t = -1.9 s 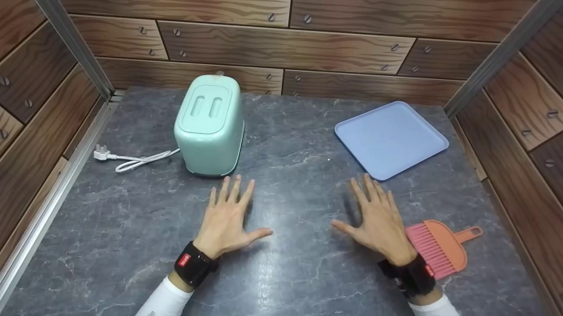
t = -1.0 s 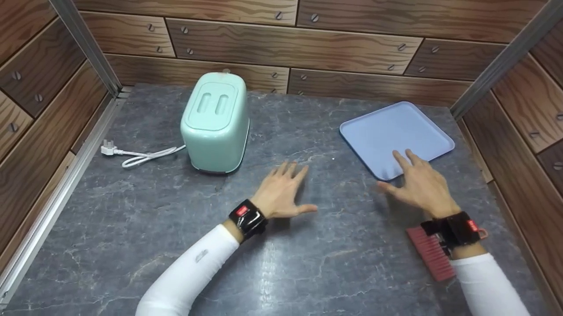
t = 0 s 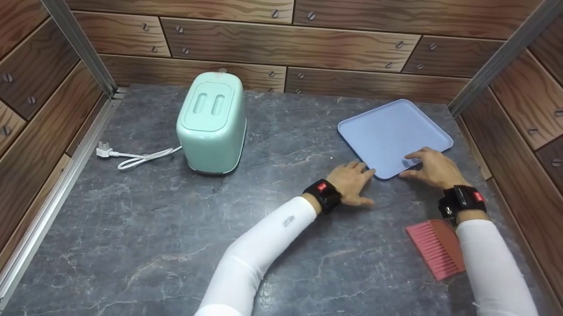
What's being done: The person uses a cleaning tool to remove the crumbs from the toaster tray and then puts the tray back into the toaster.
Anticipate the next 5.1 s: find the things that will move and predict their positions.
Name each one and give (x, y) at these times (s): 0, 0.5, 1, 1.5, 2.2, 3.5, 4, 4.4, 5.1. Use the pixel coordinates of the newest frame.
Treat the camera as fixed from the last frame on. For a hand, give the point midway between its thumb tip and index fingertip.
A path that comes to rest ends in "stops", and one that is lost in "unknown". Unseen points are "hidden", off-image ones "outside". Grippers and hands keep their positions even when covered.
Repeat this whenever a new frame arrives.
light blue plastic tray: (395, 137) (395, 137) (394, 138) (390, 142) (383, 146) (355, 148) (349, 153) (339, 157) (331, 168)
left hand: (380, 190) (390, 194) (384, 195) (371, 189) (354, 177) (322, 178) (312, 183) (301, 189) (293, 202)
right hand: (406, 171) (414, 172) (411, 173) (402, 176) (386, 181) (376, 182) (368, 190) (359, 194) (352, 207)

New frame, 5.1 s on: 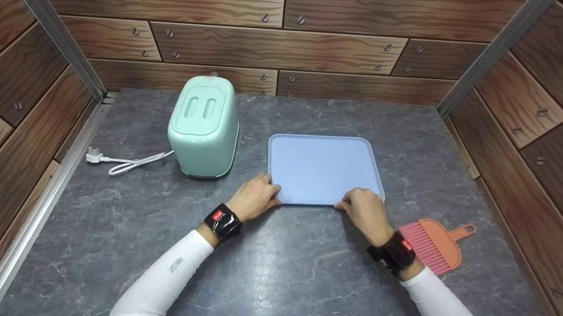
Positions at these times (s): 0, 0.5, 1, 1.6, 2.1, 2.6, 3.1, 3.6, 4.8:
left hand: (286, 204) (284, 208) (278, 200) (238, 157) (207, 133) (200, 136) (202, 141) (202, 141) (203, 148)
right hand: (345, 208) (343, 212) (328, 200) (263, 195) (244, 175) (239, 160) (237, 158) stops

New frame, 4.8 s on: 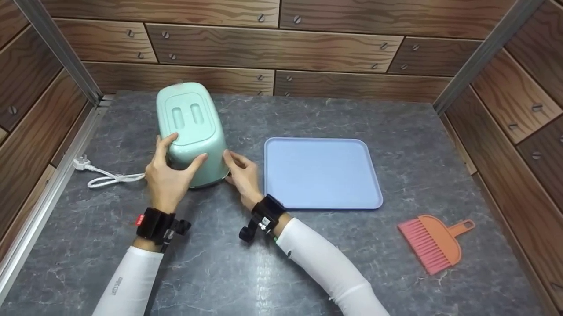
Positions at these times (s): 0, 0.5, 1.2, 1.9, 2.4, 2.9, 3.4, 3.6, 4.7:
left hand: (201, 149) (207, 147) (211, 144) (226, 146) stops
right hand: (235, 156) (239, 152) (240, 182) (229, 178) (228, 179) (227, 180) stops

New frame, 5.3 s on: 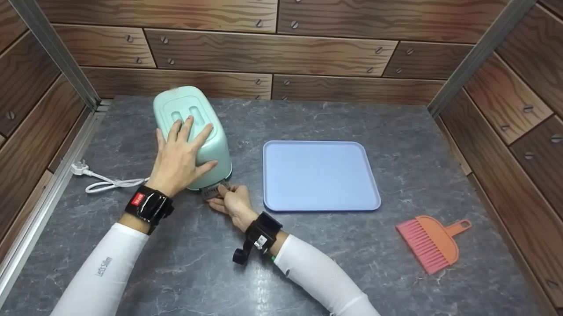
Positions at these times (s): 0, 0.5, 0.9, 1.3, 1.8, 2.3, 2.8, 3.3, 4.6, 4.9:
metal toaster crumb tray: (210, 191) (213, 193) (216, 194) (217, 195) (219, 197) (218, 197) (219, 199) (220, 201) (225, 205) (228, 206)
right hand: (230, 192) (232, 196) (234, 200) (234, 202) (236, 207) (239, 210) (242, 212) (244, 215) (256, 222) (259, 224)

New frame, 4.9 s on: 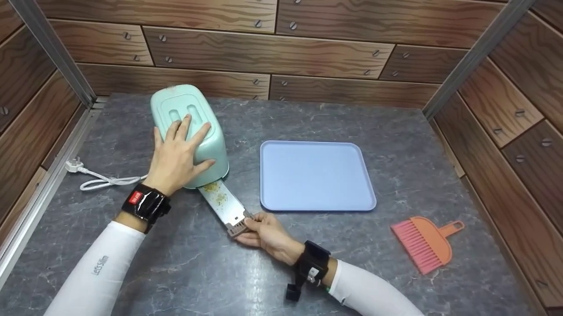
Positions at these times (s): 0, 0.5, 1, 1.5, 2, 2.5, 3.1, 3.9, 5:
metal toaster crumb tray: (224, 205) (231, 210) (242, 207) (260, 190) (278, 178) (290, 170) (296, 168) (298, 168) (293, 170)
right hand: (255, 224) (263, 228) (273, 225) (288, 212) (303, 200) (314, 194) (320, 191) (323, 191) (317, 192)

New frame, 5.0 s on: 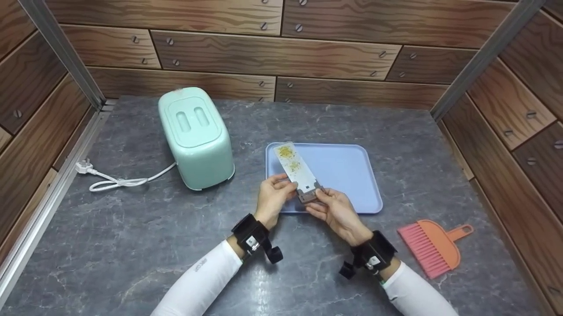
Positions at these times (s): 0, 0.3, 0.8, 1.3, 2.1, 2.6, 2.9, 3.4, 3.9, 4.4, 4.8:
right hand: (322, 195) (321, 194) (323, 192) (329, 181) (312, 181) (314, 183) (316, 183) (317, 182) (312, 185) (312, 186) (328, 181)

